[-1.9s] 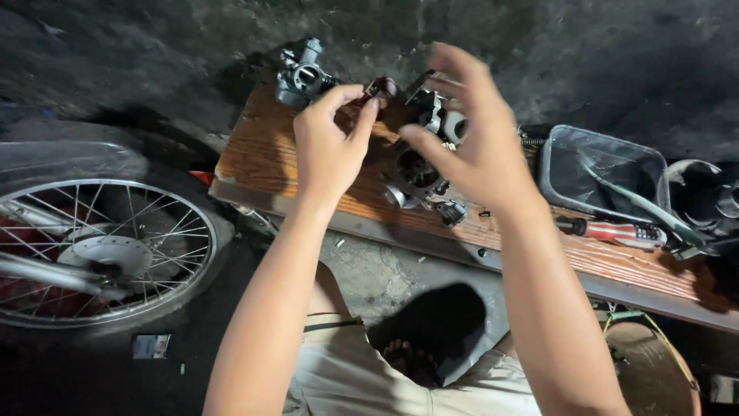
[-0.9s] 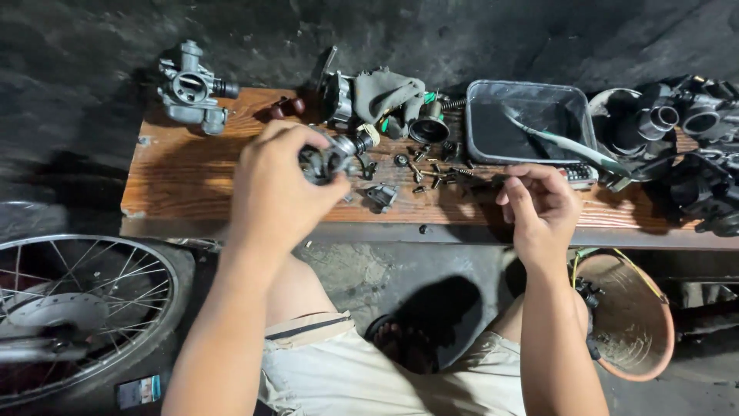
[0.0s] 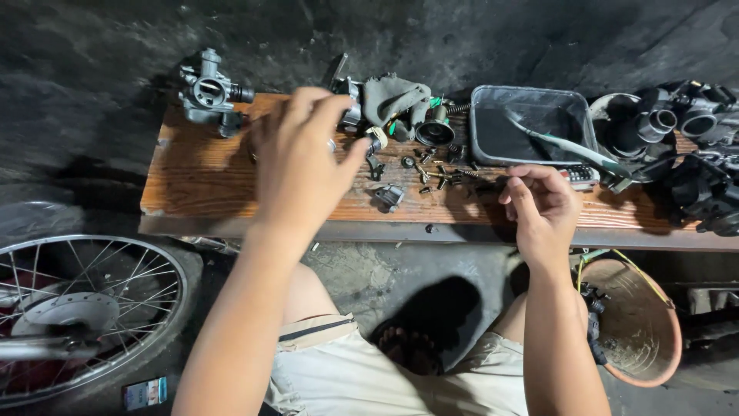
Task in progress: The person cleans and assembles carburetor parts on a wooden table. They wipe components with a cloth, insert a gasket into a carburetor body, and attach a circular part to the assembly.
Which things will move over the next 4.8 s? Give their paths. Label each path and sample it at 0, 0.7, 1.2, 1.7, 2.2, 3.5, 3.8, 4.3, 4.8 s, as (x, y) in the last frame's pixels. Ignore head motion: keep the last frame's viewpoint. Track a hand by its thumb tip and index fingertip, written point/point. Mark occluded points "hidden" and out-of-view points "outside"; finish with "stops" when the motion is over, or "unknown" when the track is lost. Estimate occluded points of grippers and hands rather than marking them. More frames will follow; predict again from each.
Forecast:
grey cloth rag: (394, 99) (455, 45) (594, 86) (617, 59) (591, 92) (639, 92) (599, 110) (582, 104) (574, 111)
round diaphragm slide with needle: (434, 129) (434, 129) (453, 119) (476, 107) (505, 92) (542, 120) (524, 130) (569, 148) (543, 145)
left hand: (364, 147)/(352, 106) outside/(421, 3) (578, 63)/(585, 38) (440, 135)/(452, 106) (475, 113)/(489, 90) (535, 137)/(539, 107) (513, 141)/(521, 113) (557, 178)/(576, 118) (561, 136)/(567, 125)
right hand: (515, 178)/(513, 171) (518, 181)/(518, 172) (606, 150)/(618, 83) (662, 55)/(614, 43) (645, 87)/(608, 46) (634, 86)/(598, 77) (568, 111)/(567, 125) (588, 117)/(571, 134) (559, 124)/(550, 128)

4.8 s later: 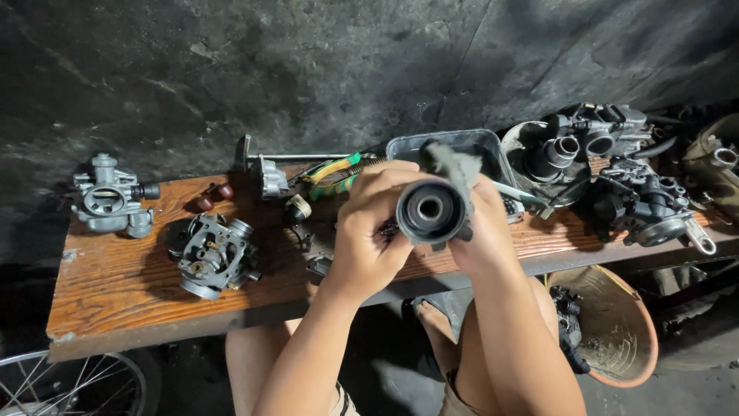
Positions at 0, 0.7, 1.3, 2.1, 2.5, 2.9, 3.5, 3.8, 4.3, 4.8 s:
grey cloth rag: (455, 169) (438, 209) (429, 202) (429, 188) (471, 165) (438, 189) (453, 188) (467, 161) (433, 201) (414, 213)
round diaphragm slide with needle: (431, 210) (406, 183) (404, 182) (401, 181) (389, 176) (378, 168) (419, 188) (381, 166) (367, 156) (373, 161)
left hand: (434, 210)/(438, 197) (411, 216)/(408, 188) (410, 207)/(408, 192) (402, 194)/(400, 188) (388, 182)/(385, 172) (391, 190)/(382, 185) (413, 205)/(401, 203) (395, 185)/(405, 185) (377, 174)/(386, 165) (376, 178)/(389, 164)
right hand: (452, 175)/(446, 180) (432, 234)/(422, 214) (432, 219)/(413, 170) (434, 191)/(411, 206) (466, 176)/(459, 148) (446, 183)/(434, 173) (429, 181)/(431, 176) (506, 139)/(483, 160) (396, 209)/(405, 186) (398, 212)/(395, 198)

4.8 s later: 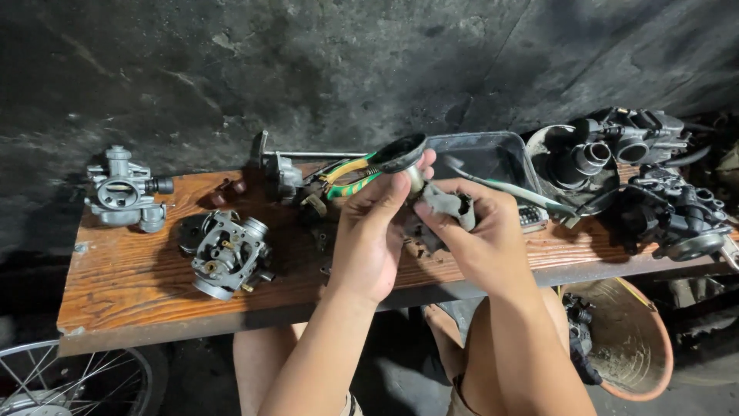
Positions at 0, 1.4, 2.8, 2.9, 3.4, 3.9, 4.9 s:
grey cloth rag: (440, 215) (467, 214) (446, 208) (454, 214) (500, 178) (456, 193) (488, 181)
round diaphragm slide with needle: (402, 159) (471, 177) hidden hidden (434, 184) (429, 181) (419, 178)
left hand: (406, 177)/(419, 164) (445, 213)/(429, 196) (432, 225)/(433, 197) (437, 224)/(438, 197) (426, 207)/(415, 172) (428, 209)/(415, 174) (383, 184)/(387, 150)
right hand: (423, 213)/(421, 198) (496, 172)/(451, 149) (441, 215)/(447, 192) (450, 208)/(458, 192) (529, 172)/(500, 143) (462, 198)/(468, 165) (514, 171)/(509, 162)

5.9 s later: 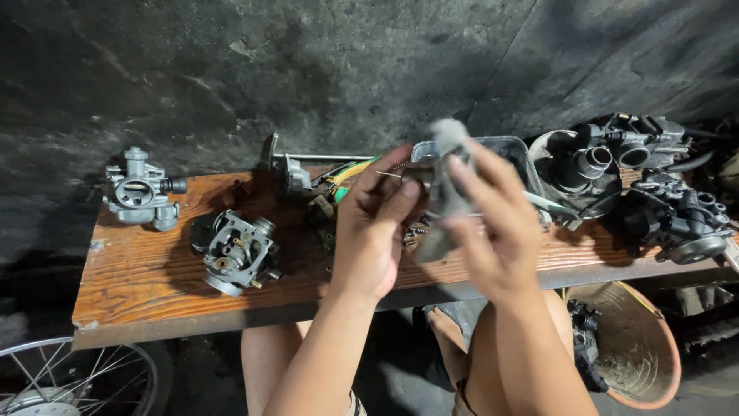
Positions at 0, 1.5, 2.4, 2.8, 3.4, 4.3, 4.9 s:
grey cloth rag: (446, 185) (462, 200) (482, 175) (491, 161) (434, 181) (394, 182) (302, 159)
round diaphragm slide with needle: (424, 179) (432, 191) (438, 206) (448, 229) (435, 220) (447, 188) (466, 153)
left hand: (411, 192)/(404, 153) (420, 197)/(410, 150) (427, 205)/(414, 176) (451, 227)/(435, 199) (432, 204)/(413, 187) (392, 206)/(388, 176) (308, 183)/(268, 156)
right hand: (443, 217)/(449, 165) (466, 196)/(468, 172) (465, 191)/(484, 149) (509, 166)/(511, 155) (461, 199)/(451, 204) (457, 205)/(456, 175) (476, 165)/(474, 151)

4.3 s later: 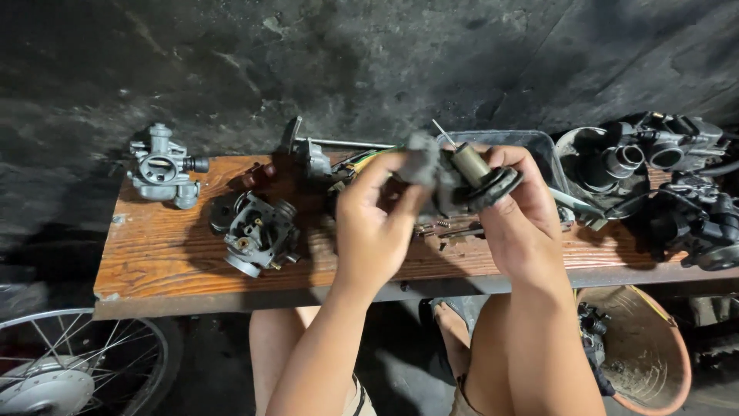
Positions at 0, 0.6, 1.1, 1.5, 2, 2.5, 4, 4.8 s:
open grey carburetor body: (260, 233) (260, 233) (260, 233) (260, 233) (260, 233) (255, 239) (440, 149) (445, 158)
grey cloth rag: (425, 169) (332, 141) (354, 152) (359, 149) (357, 163) stops
round diaphragm slide with needle: (480, 178) (500, 143) (532, 139) (558, 143) (556, 146) (546, 150) (570, 192) (579, 198)
left hand: (422, 194)/(420, 162) (340, 165)/(301, 135) (355, 176)/(356, 151) (377, 169)/(366, 143) (322, 211)/(269, 159) (284, 263)/(228, 225) (420, 165)/(417, 136) (433, 185)/(424, 157)
right hand: (490, 196)/(491, 165) (510, 157)/(508, 142) (539, 152)/(541, 143) (567, 155)/(570, 147) (566, 157)/(563, 153) (564, 165)/(556, 150) (593, 194)/(565, 169) (588, 210)/(573, 163)

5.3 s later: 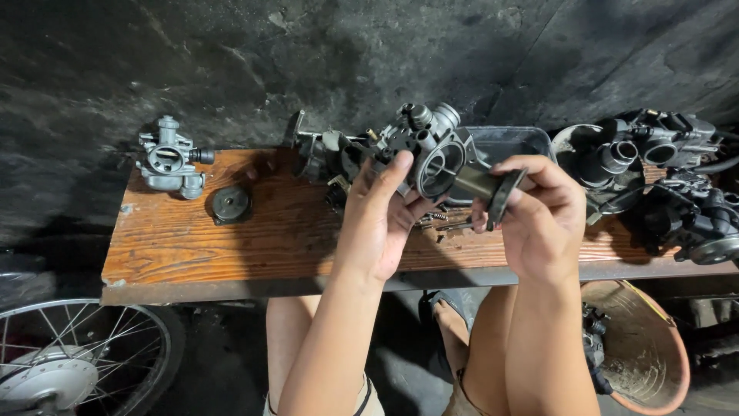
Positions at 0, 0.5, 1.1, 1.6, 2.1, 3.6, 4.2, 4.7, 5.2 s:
open grey carburetor body: (421, 150) (430, 158) (432, 158) (426, 151) (424, 151) (430, 155) (480, 161) (456, 179) (453, 188)
round diaphragm slide with needle: (493, 193) (478, 197) (481, 190) (470, 187) (470, 188) (477, 179) (539, 175) (510, 178) (506, 183)
left hand: (399, 164)/(403, 151) (420, 163)/(406, 163) (431, 165)/(414, 164) (422, 162)/(402, 150) (424, 171)/(404, 152) (441, 168)/(408, 150) (473, 211)/(441, 166) (480, 227)/(436, 136) (479, 238)/(432, 144)
right hand: (509, 194)/(505, 170) (486, 193)/(484, 172) (488, 188)/(493, 199) (478, 186)/(477, 219) (477, 187)/(475, 225) (478, 189)/(473, 219) (517, 195)/(534, 183) (504, 198)/(507, 176) (496, 208)/(501, 188)

